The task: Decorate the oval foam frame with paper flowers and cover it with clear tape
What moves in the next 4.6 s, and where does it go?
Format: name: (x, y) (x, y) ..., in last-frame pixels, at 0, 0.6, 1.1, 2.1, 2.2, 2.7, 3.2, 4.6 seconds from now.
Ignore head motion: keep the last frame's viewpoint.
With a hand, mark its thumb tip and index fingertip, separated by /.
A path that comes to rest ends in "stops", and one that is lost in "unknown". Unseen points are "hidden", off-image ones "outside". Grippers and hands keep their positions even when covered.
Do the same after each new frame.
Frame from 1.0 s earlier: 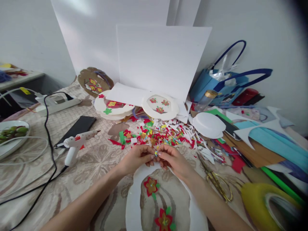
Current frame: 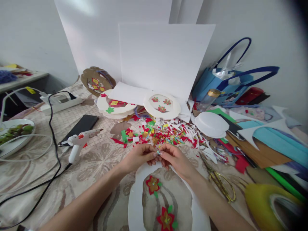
right hand: (159, 153)/(161, 154) (159, 151)/(159, 152) (161, 153)/(157, 153) (160, 152)/(157, 151) (161, 152)/(156, 151) (162, 151)/(156, 150) (162, 147)/(159, 150) (160, 151)/(160, 152)

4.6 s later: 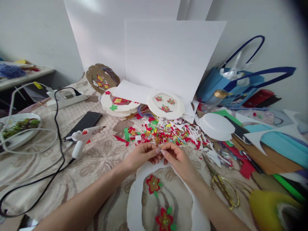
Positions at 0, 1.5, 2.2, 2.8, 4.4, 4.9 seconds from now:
white hot glue gun: (83, 137) (74, 144) (68, 170) (70, 169) (72, 167) (71, 150)
tiny yellow paper flower center: (160, 150) (165, 155) (123, 152) (122, 151) (122, 149) (128, 162)
left hand: (162, 150)/(159, 156) (80, 153)/(78, 153) (71, 184)/(76, 184) (75, 180)/(81, 179) (78, 175)/(79, 171) (81, 155)/(74, 158)
right hand: (162, 151)/(162, 152) (165, 160)/(168, 160) (119, 158)/(127, 155) (118, 156)/(126, 153) (120, 156)/(126, 154) (132, 161)/(129, 165)

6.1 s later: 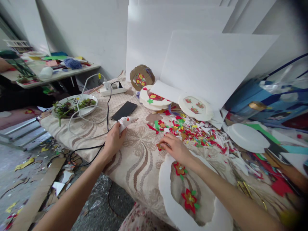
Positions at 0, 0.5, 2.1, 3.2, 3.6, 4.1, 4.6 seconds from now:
small red and brown paper flower: (160, 146) (160, 146) (160, 146) (188, 144) (220, 153) (215, 157) (212, 159)
tiny yellow paper flower center: hidden (161, 146) (161, 146) (195, 148) (209, 148) (206, 154) (204, 156)
left hand: (125, 130)/(123, 129) (125, 127)/(123, 127) (164, 141)/(162, 143) (195, 148)/(183, 145) (229, 156)/(216, 153) (219, 149)/(213, 153) (208, 141)/(203, 144)
right hand: (163, 144)/(160, 146) (173, 143)/(169, 145) unknown

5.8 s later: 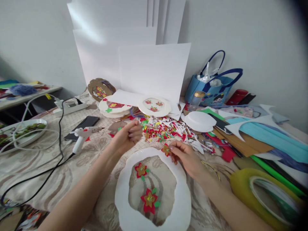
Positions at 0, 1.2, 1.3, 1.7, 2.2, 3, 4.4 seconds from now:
small red and brown paper flower: (167, 150) (173, 144) (171, 146) (170, 147) (176, 143) (180, 143) (170, 149)
tiny yellow paper flower center: (167, 150) (173, 144) (171, 146) (170, 146) (176, 143) hidden (170, 149)
left hand: (139, 122)/(135, 126) (150, 130)/(148, 138) (150, 130)/(148, 137) (162, 146)/(161, 156) (121, 128)/(121, 134) (84, 161)/(77, 170) (69, 170)/(71, 160)
right hand: (169, 147)/(169, 151) (176, 143)/(175, 144) (174, 144)/(173, 144) (173, 145)/(172, 145) (178, 143)/(178, 142) (181, 142)/(183, 142) (173, 149)/(173, 148)

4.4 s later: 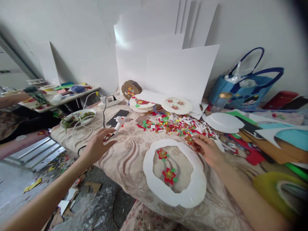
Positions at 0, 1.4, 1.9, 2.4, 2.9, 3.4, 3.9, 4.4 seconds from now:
small red and brown paper flower: (189, 139) (171, 138) stops
tiny yellow paper flower center: (189, 139) (171, 138) stops
left hand: (117, 140)/(116, 135) (173, 135)/(170, 142) (173, 136)/(171, 142) (174, 137)/(172, 143) (174, 137)/(171, 143) (172, 138)/(171, 143) stops
right hand: (192, 139)/(192, 139) (174, 136)/(173, 136) (173, 138)/(174, 135) (173, 139)/(173, 136) stops

